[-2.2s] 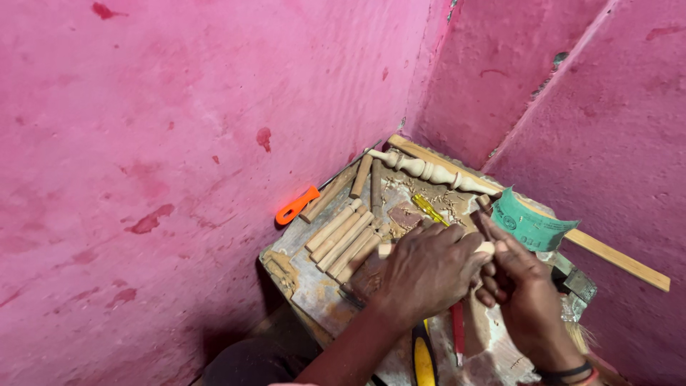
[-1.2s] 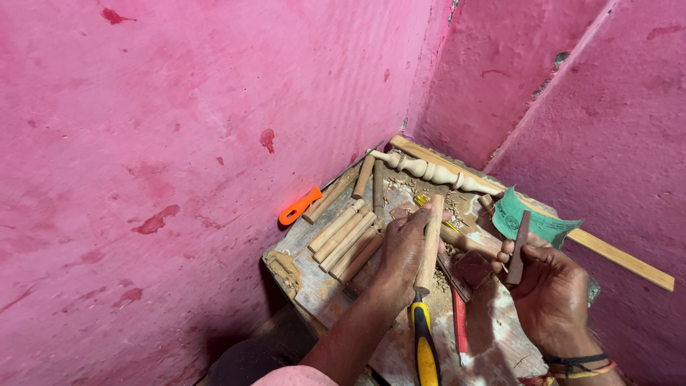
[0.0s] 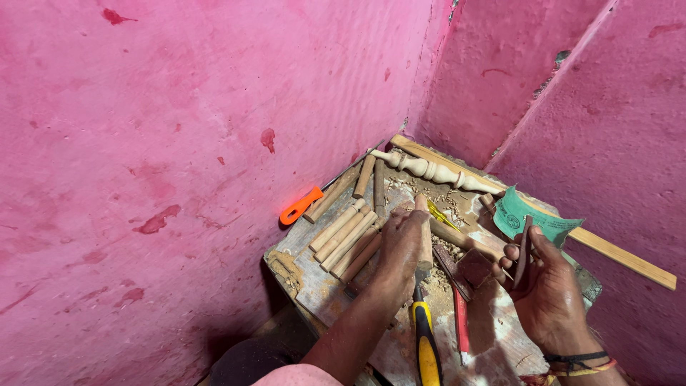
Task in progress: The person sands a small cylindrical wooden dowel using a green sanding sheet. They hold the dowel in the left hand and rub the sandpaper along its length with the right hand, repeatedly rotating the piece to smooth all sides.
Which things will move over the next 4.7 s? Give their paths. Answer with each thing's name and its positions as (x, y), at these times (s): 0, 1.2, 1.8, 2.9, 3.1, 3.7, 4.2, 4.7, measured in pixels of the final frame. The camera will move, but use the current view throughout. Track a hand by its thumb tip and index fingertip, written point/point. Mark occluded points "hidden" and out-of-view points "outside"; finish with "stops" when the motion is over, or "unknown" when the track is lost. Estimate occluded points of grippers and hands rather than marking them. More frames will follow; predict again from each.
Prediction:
pale wooden dowel: (426, 233) (440, 229) (438, 229) (412, 254) (368, 250) (321, 264) (315, 267) (301, 275)
folded brown sandpaper: (523, 252) (516, 254) (515, 255) (517, 255) (501, 270) (458, 306) (344, 250) (326, 256)
left hand: (424, 211)/(425, 213) (432, 216)/(447, 201) (435, 212)/(450, 213) (403, 234)/(421, 231) (361, 232)/(377, 228) (310, 243)/(340, 240) (301, 245)/(328, 243) (281, 250)/(313, 217)
right hand: (540, 229)/(520, 239) (527, 234)/(511, 236) (526, 234)/(511, 238) (530, 236)/(510, 235) (515, 251)/(499, 245) (463, 281)/(446, 280) (342, 252)/(340, 238) (318, 273)/(323, 241)

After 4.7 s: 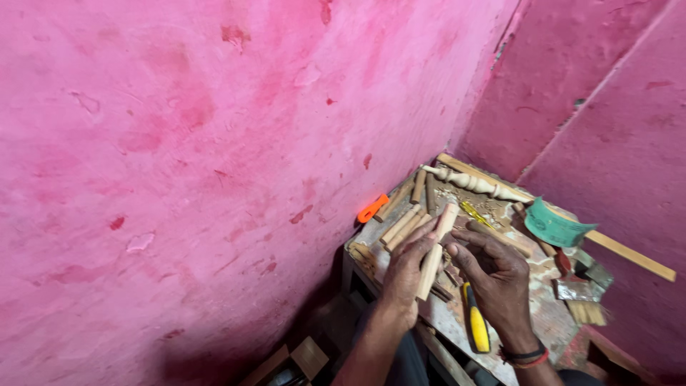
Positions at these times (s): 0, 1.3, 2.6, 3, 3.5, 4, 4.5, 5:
pale wooden dowel: (436, 252) (467, 259) (466, 248) (472, 252) (472, 248) (470, 258) (470, 246) (471, 251)
folded brown sandpaper: (457, 242) (491, 232) (484, 242) (486, 249) (489, 230) (495, 217) (496, 212) (489, 241)
left hand: (431, 237)/(438, 220) (465, 238)/(482, 232) (460, 226)/(476, 224) stops
right hand: (453, 251)/(454, 234) (491, 243)/(495, 230) (480, 245)/(482, 239) (482, 248)/(485, 238) (481, 236)/(483, 226) (489, 225)/(492, 215) (492, 224)/(495, 215) (480, 245)/(484, 234)

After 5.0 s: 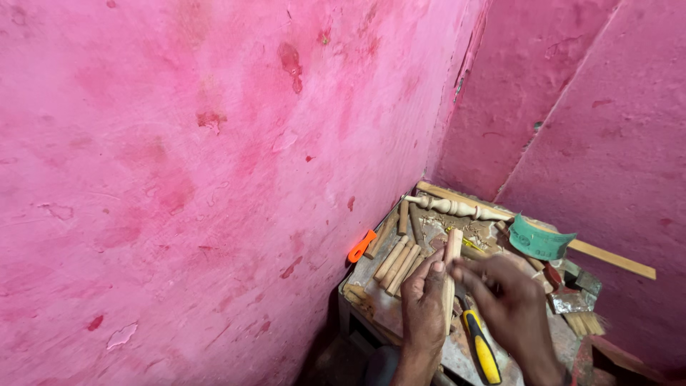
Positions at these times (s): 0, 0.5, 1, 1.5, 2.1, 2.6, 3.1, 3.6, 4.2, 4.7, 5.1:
pale wooden dowel: (450, 281) (447, 277) (450, 280) (451, 282) (452, 285) (456, 282) (453, 283) (454, 284) (458, 291) stops
folded brown sandpaper: (464, 269) (457, 292) (461, 295) (464, 277) (472, 244) (475, 257) (468, 278) (463, 292) (476, 251) (479, 245) (479, 251)
left hand: (439, 261)/(451, 250) (433, 257)/(448, 245) (436, 259)/(451, 249) (440, 260)/(456, 253) (444, 263)/(459, 253) (447, 260)/(456, 248) (442, 260)/(458, 268) (438, 259)/(454, 268) (449, 266)/(461, 274) (448, 268)/(461, 268) (451, 269)/(466, 269)
right hand: (457, 275)/(458, 264) (451, 293)/(451, 280) (457, 301)/(453, 293) (456, 285)/(457, 275) (470, 256)/(472, 246) (468, 268)/(470, 260) (463, 283)/(462, 281) (460, 293)/(457, 279) (473, 263)/(476, 256) (472, 252)/(472, 243) (476, 262)/(477, 253)

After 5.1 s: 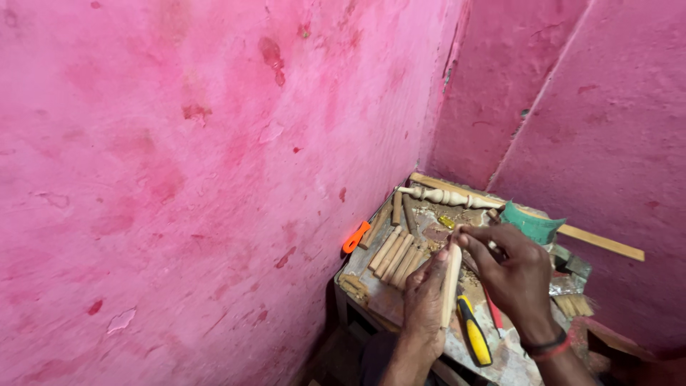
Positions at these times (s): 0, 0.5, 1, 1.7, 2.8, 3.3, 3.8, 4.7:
pale wooden dowel: (451, 277) (449, 273) (445, 272) (448, 276) (439, 273) stops
folded brown sandpaper: (468, 235) (469, 233) (465, 232) (465, 239) (452, 238) (451, 238) (451, 238) (449, 262)
left hand: (441, 253)/(457, 253) (440, 253)/(457, 254) (436, 250)/(452, 260) (438, 252)/(452, 259) (430, 247)/(448, 252) stops
right hand: (465, 245)/(467, 237) (465, 240)/(466, 229) (461, 243)/(462, 236) (460, 247)/(463, 237) (449, 244)/(451, 234) (446, 244)/(450, 233) (447, 244)/(449, 234) (444, 268)/(444, 257)

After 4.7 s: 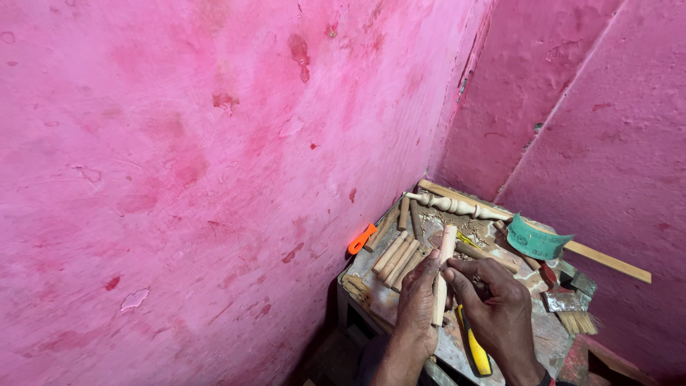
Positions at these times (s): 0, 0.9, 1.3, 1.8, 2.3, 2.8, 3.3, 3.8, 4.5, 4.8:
folded brown sandpaper: (456, 268) (457, 238) (455, 247) (454, 250) (454, 250) (454, 250) (455, 252) (460, 246) (462, 252) (462, 254)
right hand: (450, 274)/(450, 263) (451, 242)/(455, 234) (449, 251)/(453, 244) (448, 256)/(453, 248) (447, 255)/(452, 247) (448, 255)/(453, 247) (450, 257)/(453, 250) (452, 252)/(457, 250) (578, 236)/(570, 227) (463, 260)/(464, 247)

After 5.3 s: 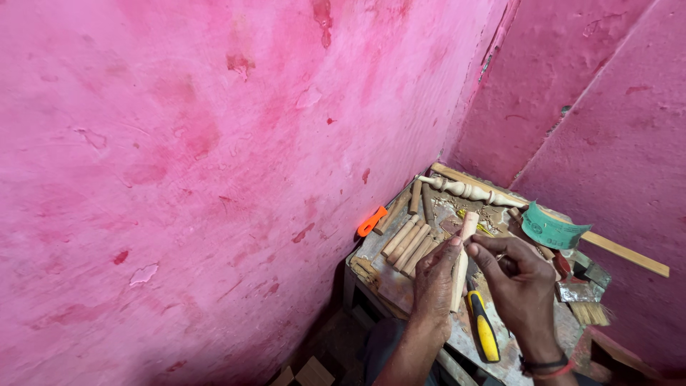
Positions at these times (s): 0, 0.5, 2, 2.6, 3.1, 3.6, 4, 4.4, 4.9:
folded brown sandpaper: (478, 244) (491, 222) (482, 226) (482, 227) (488, 235) (484, 239) (480, 242) (483, 240) (488, 232)
right hand: (475, 249)/(479, 238) (486, 225)/(489, 214) (479, 232)/(483, 225) (479, 232)/(483, 225) (486, 241)/(486, 235) (652, 234)/(658, 214) (481, 250)/(482, 235) (482, 247)/(483, 234) (487, 239)/(489, 225)

